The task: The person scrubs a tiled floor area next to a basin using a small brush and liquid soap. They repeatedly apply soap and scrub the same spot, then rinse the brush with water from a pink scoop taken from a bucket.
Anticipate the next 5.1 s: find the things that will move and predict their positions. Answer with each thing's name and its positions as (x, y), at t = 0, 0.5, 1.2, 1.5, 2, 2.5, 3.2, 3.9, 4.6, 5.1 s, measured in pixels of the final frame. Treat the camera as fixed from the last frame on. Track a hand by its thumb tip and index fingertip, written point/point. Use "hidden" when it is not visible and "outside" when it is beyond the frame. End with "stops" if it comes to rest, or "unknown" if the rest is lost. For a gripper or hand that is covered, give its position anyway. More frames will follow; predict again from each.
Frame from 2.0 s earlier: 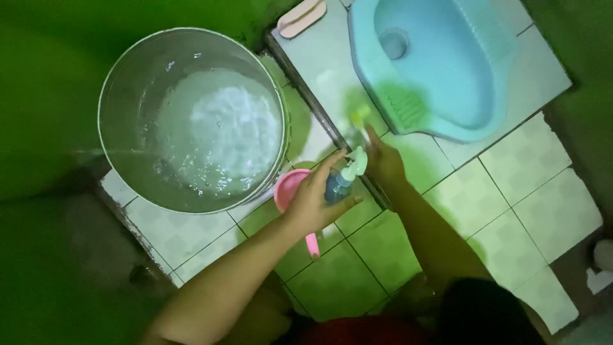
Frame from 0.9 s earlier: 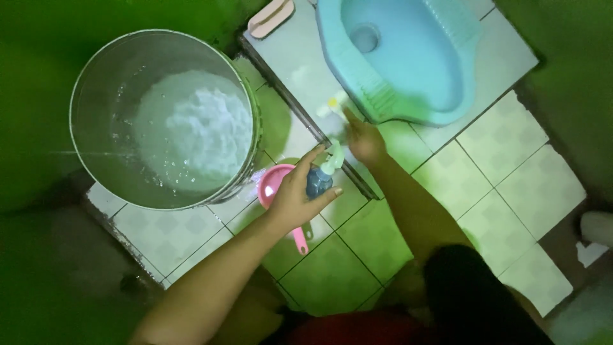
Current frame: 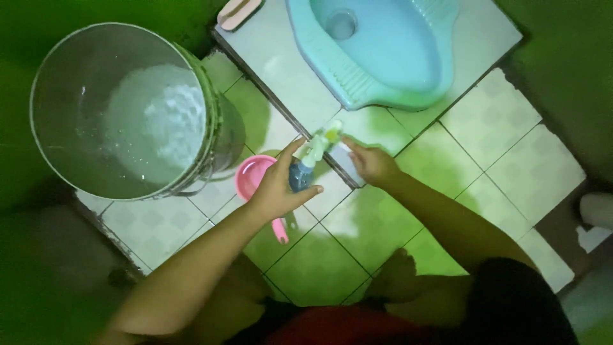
white and yellow brush: (333, 137) (377, 154) (392, 149) (365, 161) (372, 159) (362, 148) (379, 131) (342, 145) (374, 121) (342, 136)
blue spray bottle: (303, 171) (298, 182) (304, 183) (317, 187) (327, 186) (317, 189) (307, 198) (316, 202) (307, 199) (296, 196)
left hand: (322, 193)/(304, 140) (314, 194)/(300, 151) (324, 196)/(296, 149) (331, 202)/(307, 155) (342, 197)/(316, 169) (333, 204)/(305, 166) (327, 221)/(310, 186) (332, 223)/(320, 195) (322, 217)/(309, 192) (317, 212)/(299, 186)
right hand: (353, 155)/(341, 139) (400, 166)/(391, 157) (419, 164)/(412, 148) (394, 174)/(386, 161) (400, 166)/(399, 156) (389, 159)/(383, 149) (400, 144)/(398, 136) (364, 155)/(360, 145) (396, 136)/(395, 125) (367, 157)/(351, 138)

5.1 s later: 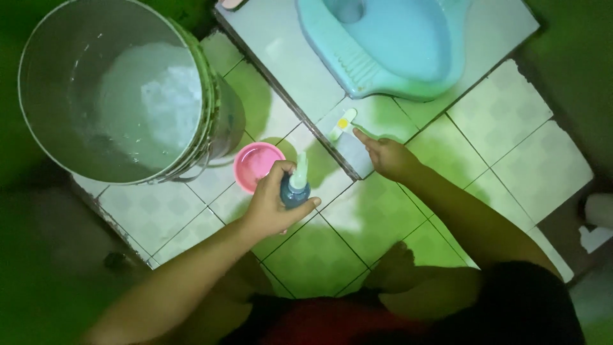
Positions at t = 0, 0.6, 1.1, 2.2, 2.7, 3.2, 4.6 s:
white and yellow brush: (345, 126) (297, 69) (370, 135) (280, 49) (326, 97) (331, 117) (371, 153)
blue spray bottle: (296, 187) (295, 181) (300, 188) (265, 173) (279, 167) (299, 171) (309, 189)
left hand: (317, 204)/(298, 176) (313, 199)/(294, 172) (320, 205)/(302, 178) (289, 191)/(271, 165) (299, 183)/(281, 157) (320, 189)/(300, 162) (330, 210)/(315, 182)
right hand: (370, 149)/(354, 129) (318, 91)/(306, 71) (395, 158)/(380, 140) (298, 75)/(289, 53) (350, 122)/(338, 104) (354, 139)/(343, 125) (396, 147)/(399, 150)

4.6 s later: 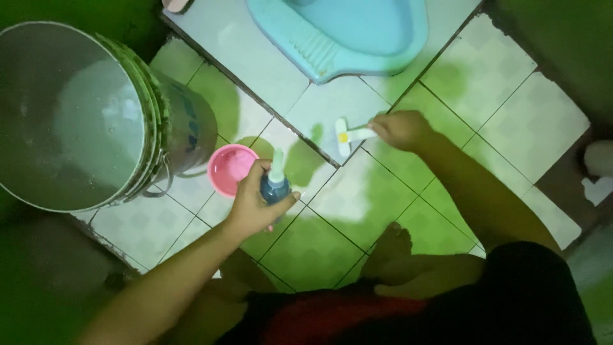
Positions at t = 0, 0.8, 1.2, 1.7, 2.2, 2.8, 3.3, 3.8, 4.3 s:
white and yellow brush: (348, 137) (390, 99) (346, 144) (329, 157) (317, 137) (330, 125) (338, 137) (289, 113) (313, 110)
blue spray bottle: (276, 185) (277, 193) (277, 183) (274, 184) (268, 184) (268, 185) (259, 183) (265, 181) (269, 184)
left hand: (300, 203)/(281, 177) (301, 208)/(283, 183) (301, 194)/(279, 170) (299, 199)/(267, 168) (299, 201)/(268, 173) (289, 193)/(261, 172) (284, 194)/(253, 173) (287, 192)/(258, 169) (293, 197)/(263, 173)
right hand: (371, 127)/(376, 130) (408, 94)/(421, 91) (366, 134)/(372, 135) (343, 152)/(354, 148) (335, 133)/(340, 138) (345, 121)/(356, 128) (376, 141)/(351, 129) (316, 126)/(296, 116) (337, 125)/(320, 111)

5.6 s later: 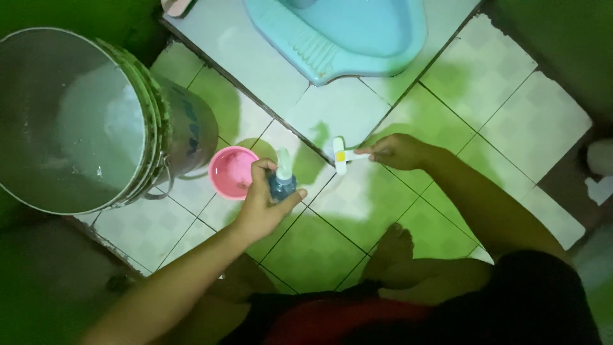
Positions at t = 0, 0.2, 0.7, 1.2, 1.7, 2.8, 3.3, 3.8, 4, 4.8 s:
white and yellow brush: (344, 156) (393, 105) (371, 113) (376, 105) (303, 128) (385, 118) (326, 140) (329, 141) (374, 105) (401, 106)
blue spray bottle: (283, 183) (283, 188) (280, 189) (275, 196) (269, 192) (271, 183) (277, 188) (275, 182) (270, 184) (296, 188)
left hand: (303, 194)/(277, 171) (305, 202)/(278, 177) (302, 201)/(275, 177) (296, 209)/(270, 185) (291, 206)/(264, 182) (293, 195)/(267, 175) (296, 201)/(275, 177) (298, 198)/(271, 173) (290, 195)/(266, 172) (315, 201)/(296, 155)
right hand: (371, 161)/(366, 157) (420, 118)/(414, 110) (399, 122)/(388, 114) (403, 119)/(391, 107) (324, 142)/(322, 140) (416, 131)/(403, 118) (355, 147)/(337, 138) (357, 150)/(342, 143) (398, 123)/(394, 121) (415, 133)/(412, 119)

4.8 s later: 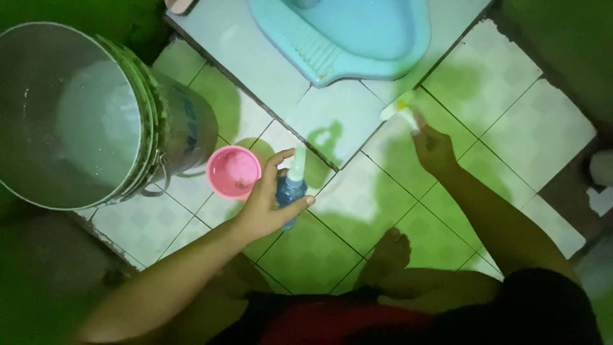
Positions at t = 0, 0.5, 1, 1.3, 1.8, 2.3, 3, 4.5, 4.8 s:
white and yellow brush: (401, 107) (407, 104) (345, 161) (348, 147) (355, 121) (334, 121) (324, 112) (352, 114) (350, 135)
blue spray bottle: (292, 189) (292, 192) (288, 191) (287, 190) (287, 189) (284, 189) (274, 192) stops
left hand: (311, 202)/(293, 155) (309, 205)/(296, 160) (308, 202)/(296, 159) (306, 203)/(293, 159) (305, 203)/(292, 160) (303, 202)/(288, 160) (296, 203)/(278, 158) (292, 200)/(272, 151) (292, 199)/(270, 151)
right hand: (415, 135)/(413, 120) (414, 134)/(415, 116) (371, 175)/(363, 168) (370, 169)/(369, 168) (366, 148)/(373, 155) (360, 143)/(352, 130) (342, 133)/(334, 114) (368, 140)/(366, 135) (374, 158)/(372, 156)

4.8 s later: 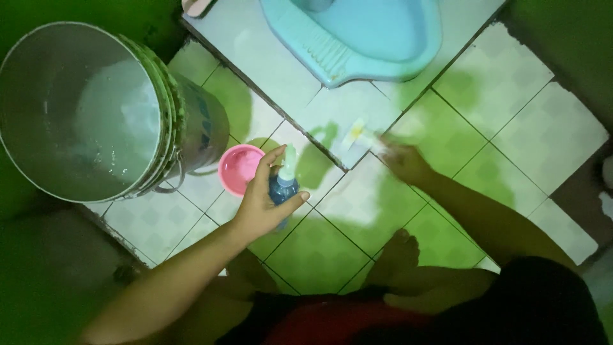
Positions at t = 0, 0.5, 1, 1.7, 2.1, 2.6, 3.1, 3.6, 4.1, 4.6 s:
white and yellow brush: (359, 135) (363, 154) (374, 145) (376, 136) (393, 125) (361, 145) (378, 115) (351, 138) (370, 105) (330, 130)
blue spray bottle: (284, 187) (292, 187) (307, 195) (304, 195) (304, 197) (302, 195) (301, 192) (299, 190) (297, 191) (287, 194)
left hand: (305, 195)/(284, 147) (313, 198)/(297, 152) (322, 211)/(318, 166) (321, 210)/(316, 168) (322, 213)/(315, 170) (321, 211)/(315, 167) (321, 208)/(314, 163) (320, 204)/(313, 158) (318, 206)/(311, 161) (308, 207)/(298, 160)
right hand: (383, 158)/(381, 156) (388, 178)/(384, 178) (402, 172)/(402, 169) (397, 163)/(394, 163) (403, 155)/(407, 165) (385, 171)/(386, 172) (388, 147)/(387, 136) (375, 172)/(368, 174) (385, 139)/(383, 121) (353, 153)/(351, 138)

